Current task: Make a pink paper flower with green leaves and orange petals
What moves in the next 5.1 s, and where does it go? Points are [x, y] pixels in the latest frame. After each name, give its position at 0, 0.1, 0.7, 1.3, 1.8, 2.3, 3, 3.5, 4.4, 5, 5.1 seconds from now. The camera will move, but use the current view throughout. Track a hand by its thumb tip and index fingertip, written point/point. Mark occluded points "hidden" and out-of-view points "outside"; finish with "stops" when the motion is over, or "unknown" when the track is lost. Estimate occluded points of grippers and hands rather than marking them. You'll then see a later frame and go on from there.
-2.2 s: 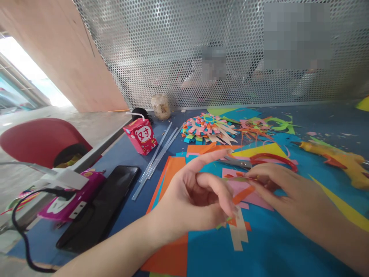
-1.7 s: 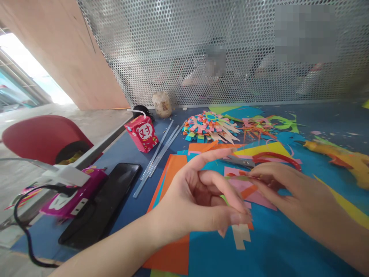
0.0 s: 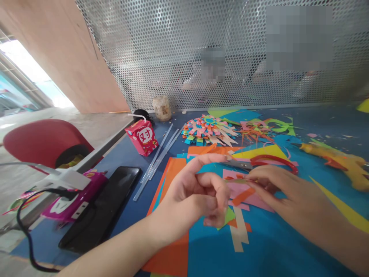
pink paper flower with green center: [238, 181] [238, 181] [240, 181] [241, 182] [241, 181] [244, 178] [237, 190] [236, 195] [238, 195] [243, 180] [247, 173]
left hand: [220, 208]/[226, 161] [218, 212]/[230, 166] [233, 200]/[238, 174] [235, 214]/[239, 184] [233, 212]/[241, 162] [203, 173]/[204, 147] [231, 176]/[215, 156] [231, 179]/[218, 161] [237, 186]/[221, 168] [218, 167]/[215, 155] [222, 175]/[213, 158]
right hand: [253, 182]/[246, 181] [254, 181]/[246, 181] [255, 182]/[246, 182] [253, 183]/[246, 182] [253, 183]/[248, 182] [250, 174]/[253, 172] [245, 194]/[253, 188] [243, 200]/[239, 191] [237, 194]/[237, 187] [245, 181]/[248, 180] [249, 174]/[252, 175]

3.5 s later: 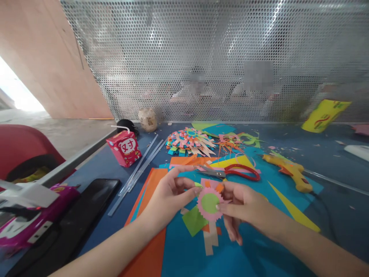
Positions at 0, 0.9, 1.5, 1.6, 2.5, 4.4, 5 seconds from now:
pink paper flower with green center: [210, 202] [212, 202] [217, 188] [220, 181] [218, 173] [210, 206] [210, 206]
yellow hot glue gun: [288, 168] [288, 168] [288, 168] [288, 168] [288, 168] hidden [230, 170]
orange paper strip: hidden hidden hidden hidden hidden [187, 171] [191, 179]
left hand: [204, 187]/[195, 171] [208, 193]/[197, 178] [193, 177]/[192, 166] [197, 184]/[191, 169] [188, 174]/[185, 175] [190, 163]/[185, 166] [192, 172]/[188, 175]
right hand: [212, 205]/[212, 198] [208, 201]/[210, 195] [216, 189]/[220, 188] [219, 182]/[223, 183] [225, 175]/[224, 173] unknown

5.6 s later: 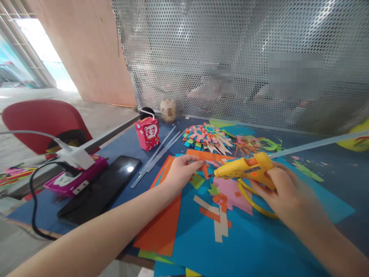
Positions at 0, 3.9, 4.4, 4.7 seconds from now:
yellow hot glue gun: [248, 168] [295, 174] stops
orange paper strip: [205, 169] [199, 161] stops
left hand: [207, 160]/[203, 164] [200, 154]/[197, 158] stops

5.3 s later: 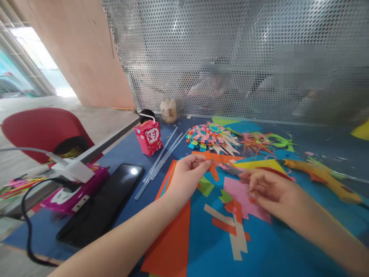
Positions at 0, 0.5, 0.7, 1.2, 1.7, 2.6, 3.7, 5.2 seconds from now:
right hand: [250, 191]/[255, 192] [251, 199]/[243, 201] [249, 196]/[252, 200] [273, 223]/[298, 215] [301, 247]/[333, 232] unknown

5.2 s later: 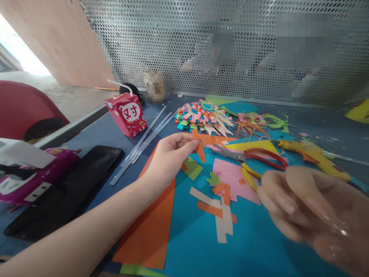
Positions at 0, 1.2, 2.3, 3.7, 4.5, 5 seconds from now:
pink paper flower with green center: [223, 189] [248, 167] [240, 181] [244, 180] [235, 190] [231, 183]
orange paper strip: [200, 149] [198, 148] [219, 162] [220, 161] [250, 221] [244, 215]
left hand: [202, 140]/[199, 144] [200, 139]/[198, 143] [216, 155]/[209, 161] [223, 159]/[218, 162] [233, 201]/[230, 171] [232, 191]/[227, 167]
right hand: [304, 235]/[327, 228] [262, 156]/[253, 163] [237, 180]/[241, 181] [238, 176]/[243, 179] [267, 226]/[237, 211] [267, 216]/[236, 194]

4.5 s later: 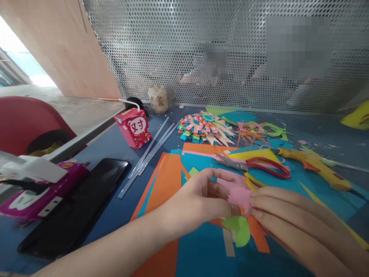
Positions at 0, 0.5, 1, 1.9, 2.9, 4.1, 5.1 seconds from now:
pink paper flower with green center: [241, 202] [236, 195] [236, 190] [240, 196] [238, 188] [226, 167] [221, 162]
orange paper strip: [257, 233] [251, 227] [261, 214] [225, 171] [216, 167] [228, 190] [237, 184]
left hand: [240, 213]/[235, 183] [238, 202]/[231, 179] [231, 181]/[226, 174] [221, 181]/[222, 177] [218, 174]/[211, 157] [222, 164]/[210, 154] [221, 165]/[204, 156]
right hand: [274, 237]/[244, 223] [273, 227]/[242, 206] unknown

